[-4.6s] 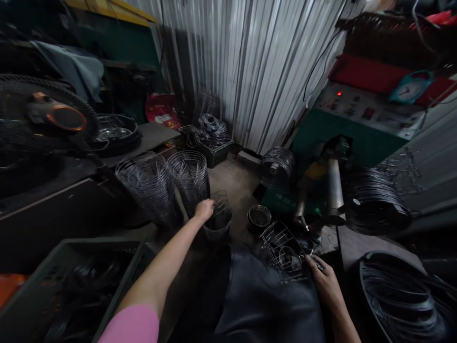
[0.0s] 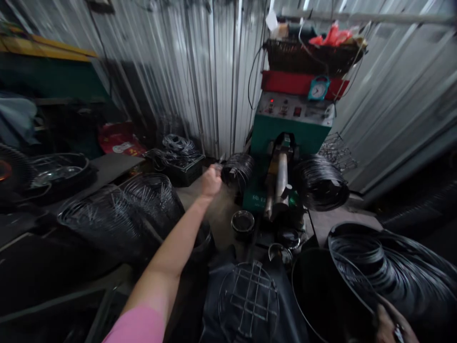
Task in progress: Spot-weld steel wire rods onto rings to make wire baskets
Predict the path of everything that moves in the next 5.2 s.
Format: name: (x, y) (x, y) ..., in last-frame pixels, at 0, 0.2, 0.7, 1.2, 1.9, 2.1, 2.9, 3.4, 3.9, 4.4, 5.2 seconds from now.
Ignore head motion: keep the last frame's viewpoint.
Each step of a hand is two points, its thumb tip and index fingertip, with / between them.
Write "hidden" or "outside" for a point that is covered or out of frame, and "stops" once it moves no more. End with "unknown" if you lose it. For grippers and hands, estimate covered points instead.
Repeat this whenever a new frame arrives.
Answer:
bent wire grid basket frame: (248, 300) (248, 300) (245, 304) (245, 306) (246, 305) (245, 309) (252, 319) (247, 305) stops
steel wire ring: (221, 174) (192, 202) (207, 289) (205, 287) (203, 284) (205, 262) (256, 278) (247, 302) stops
steel wire ring: (333, 297) (309, 293) (245, 309) (244, 309) (245, 307) (244, 312) (251, 324) hidden hidden hidden hidden
left hand: (216, 172)/(219, 170) (200, 191)/(202, 189) (226, 286)/(227, 272) unknown
right hand: (378, 308)/(376, 295) (350, 297)/(347, 289) (277, 296)/(274, 288) (274, 301)/(271, 289) (270, 313)/(270, 292) (279, 306)/(280, 292) unknown

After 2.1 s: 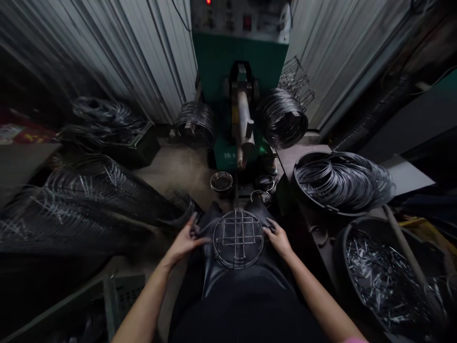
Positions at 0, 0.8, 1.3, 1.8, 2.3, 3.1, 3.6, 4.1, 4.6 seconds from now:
bent wire grid basket frame: (239, 237) (242, 239) (239, 234) (239, 233) (240, 234) (239, 233) (241, 234) (241, 234) (236, 250)
steel wire ring: (193, 219) (240, 213) (238, 232) (239, 232) (240, 233) (239, 232) (241, 232) hidden hidden
left hand: (209, 235)/(200, 211) (213, 211)/(217, 202) (224, 221)/(223, 215) (221, 223)/(221, 216) (221, 226)/(220, 218) (234, 254)/(217, 219) (225, 235)/(215, 212) (253, 204)/(245, 212) (236, 233)/(235, 211)

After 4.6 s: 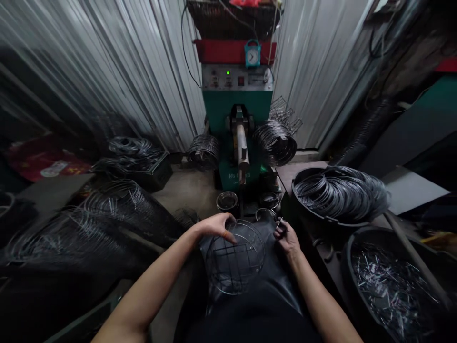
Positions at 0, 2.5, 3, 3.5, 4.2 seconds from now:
bent wire grid basket frame: (235, 257) hidden hidden hidden (238, 247)
steel wire ring: hidden (286, 157) (290, 161) (294, 155) (238, 246)
right hand: (280, 220)/(280, 221) (287, 169)/(286, 172) (299, 173)/(297, 173) (314, 150)/(309, 148) (259, 235)/(255, 232)

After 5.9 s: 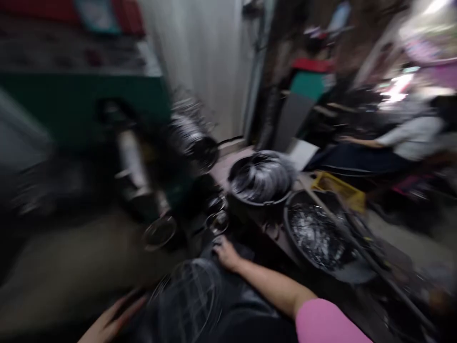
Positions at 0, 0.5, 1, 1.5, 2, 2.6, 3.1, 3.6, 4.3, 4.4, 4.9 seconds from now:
bent wire grid basket frame: hidden hidden hidden (170, 253) (178, 248) (175, 242) (169, 235) (166, 232) (163, 218) (161, 216) (159, 220)
right hand: (215, 245)/(215, 239) (225, 236)/(226, 236) (228, 248)/(224, 246) (191, 261)/(185, 253) (186, 252)/(175, 257) (183, 253)/(173, 255) (176, 242)/(167, 244) (173, 228)/(165, 230) (176, 212)/(172, 213) (172, 209)/(169, 211) (214, 223)/(213, 219)

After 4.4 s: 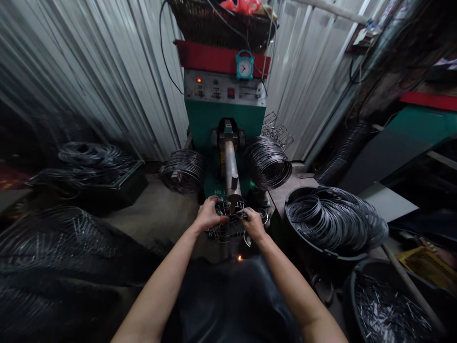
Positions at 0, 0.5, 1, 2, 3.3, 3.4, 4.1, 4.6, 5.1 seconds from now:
bent wire grid basket frame: (228, 217) (225, 220) (224, 230) (226, 245) (229, 258) (229, 257) (229, 235) (229, 232) (228, 223)
left hand: (226, 217)/(222, 202) (220, 226)/(209, 203) (215, 237)/(205, 217) (221, 261)/(207, 232) (224, 269)/(219, 233) (224, 267)/(218, 233) (225, 242)/(218, 214) (227, 233)/(218, 208) (226, 227)/(215, 203)
right hand: (238, 216)/(235, 216) (263, 246)/(263, 241) (277, 247)/(276, 249) (270, 265)/(269, 263) (234, 270)/(228, 263) (233, 268)/(228, 263) (232, 242)/(229, 239) (234, 231)/(230, 228) (255, 243)/(255, 240)

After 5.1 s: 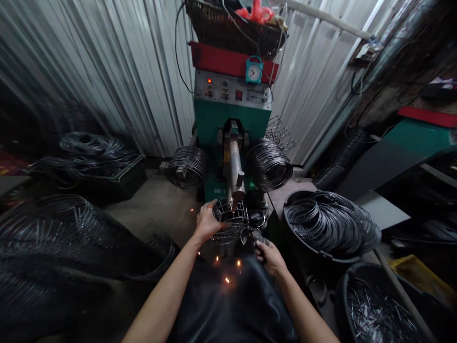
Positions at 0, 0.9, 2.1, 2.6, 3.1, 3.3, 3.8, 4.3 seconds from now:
bent wire grid basket frame: (229, 220) (223, 217) (231, 243) (232, 232) (230, 229) (229, 222) (229, 216) (225, 217)
left hand: (227, 224)/(217, 200) (219, 226)/(204, 203) (225, 252)/(222, 222) (225, 241)/(224, 213) (228, 229)/(225, 205) (228, 224)/(223, 202) (228, 214)/(220, 196) (222, 225)/(205, 203)
right hand: (255, 240)/(255, 238) (264, 248)/(264, 249) (233, 253)/(227, 248) (236, 244)/(229, 239) (236, 230)/(229, 227) (235, 225)/(229, 221) (258, 254)/(258, 250) (271, 247)/(271, 245)

